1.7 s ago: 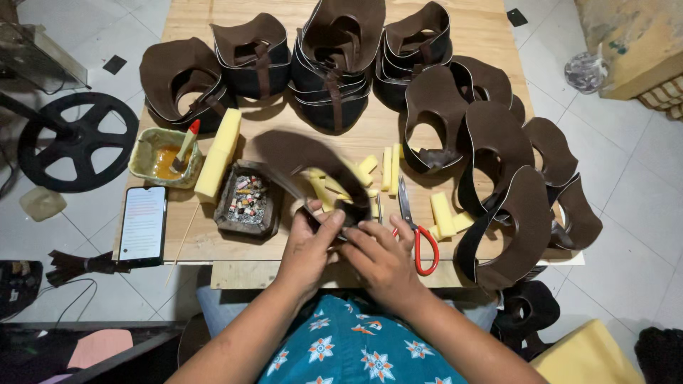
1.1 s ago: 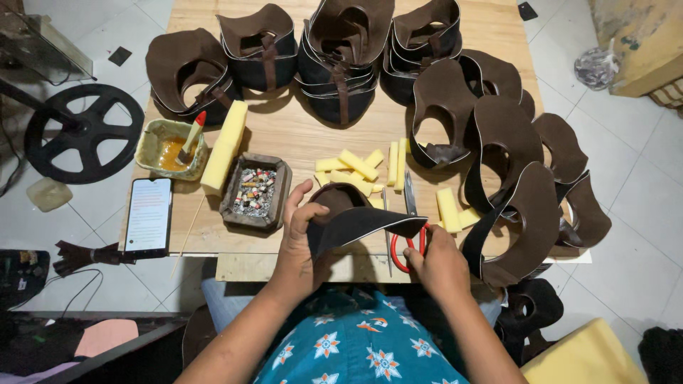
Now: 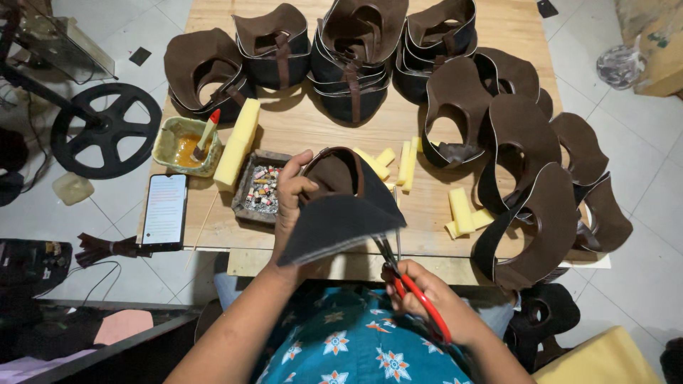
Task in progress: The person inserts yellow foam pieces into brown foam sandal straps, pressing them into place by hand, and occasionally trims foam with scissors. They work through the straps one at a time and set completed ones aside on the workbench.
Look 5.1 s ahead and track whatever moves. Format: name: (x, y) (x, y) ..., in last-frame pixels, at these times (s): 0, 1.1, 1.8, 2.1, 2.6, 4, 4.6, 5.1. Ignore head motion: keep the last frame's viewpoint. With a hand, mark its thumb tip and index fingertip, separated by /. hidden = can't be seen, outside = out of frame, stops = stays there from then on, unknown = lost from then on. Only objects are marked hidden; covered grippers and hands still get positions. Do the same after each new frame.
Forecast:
brown and black foam sandal strap: (341, 208) (354, 214) (346, 202) (276, 171) (282, 202) (303, 279) (316, 270) (322, 256)
red-handled scissors: (403, 279) (397, 278) (391, 273) (406, 261) (433, 224) stops
left hand: (345, 210)/(318, 187) (349, 220)/(320, 193) (334, 215)/(317, 193) (324, 214)/(302, 183) (352, 247)/(327, 206) (355, 277)/(350, 247) (351, 255)/(347, 241) (354, 251)/(349, 251)
right hand: (405, 298)/(390, 281) (389, 291)/(387, 284) (386, 291)/(394, 291) (401, 281)/(406, 265) (423, 245)/(448, 244) (367, 242)/(370, 233) (364, 245)/(360, 239) (367, 239)/(363, 234)

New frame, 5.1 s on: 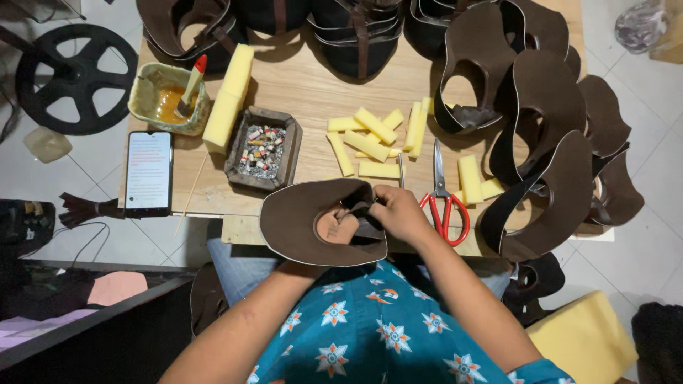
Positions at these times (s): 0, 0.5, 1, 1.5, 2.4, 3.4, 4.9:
brown and black foam sandal strap: (320, 224) (315, 238) (323, 242) (327, 237) (335, 209) (323, 258) (308, 248)
left hand: (354, 219)/(349, 219) (360, 217)/(353, 217) (361, 227)/(361, 216) (360, 225)/(360, 211) (370, 258)/(351, 219) (358, 247)/(362, 224) (343, 227)/(341, 217)
right hand: (368, 207)/(364, 202) (366, 213)/(364, 206) (365, 204)/(368, 194) (363, 201)/(369, 194) (371, 226)/(367, 223) (364, 222)/(365, 210) (359, 225)/(360, 184)

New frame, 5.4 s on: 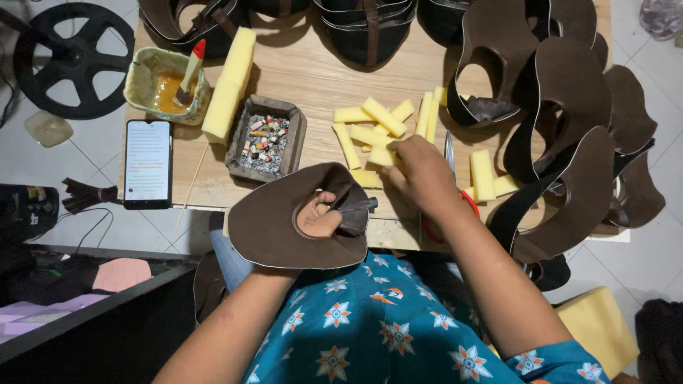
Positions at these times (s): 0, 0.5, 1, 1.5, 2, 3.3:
brown and black foam sandal strap: (299, 219) (306, 225) (310, 233) (302, 234) (306, 223) (312, 243)
small yellow foam strip: (384, 157) (366, 214) (354, 214) (347, 216) (356, 222) (362, 215)
left hand: (340, 210)/(333, 185) (344, 214)/(336, 192) (348, 221)/(339, 200) (353, 241)/(348, 199) (349, 212)/(338, 213) (355, 222)/(355, 214)
right hand: (384, 169)/(392, 146) (365, 210)/(370, 209) (352, 208)/(361, 198) (348, 209)/(358, 202) (355, 208)/(356, 197) (368, 206)/(377, 183)

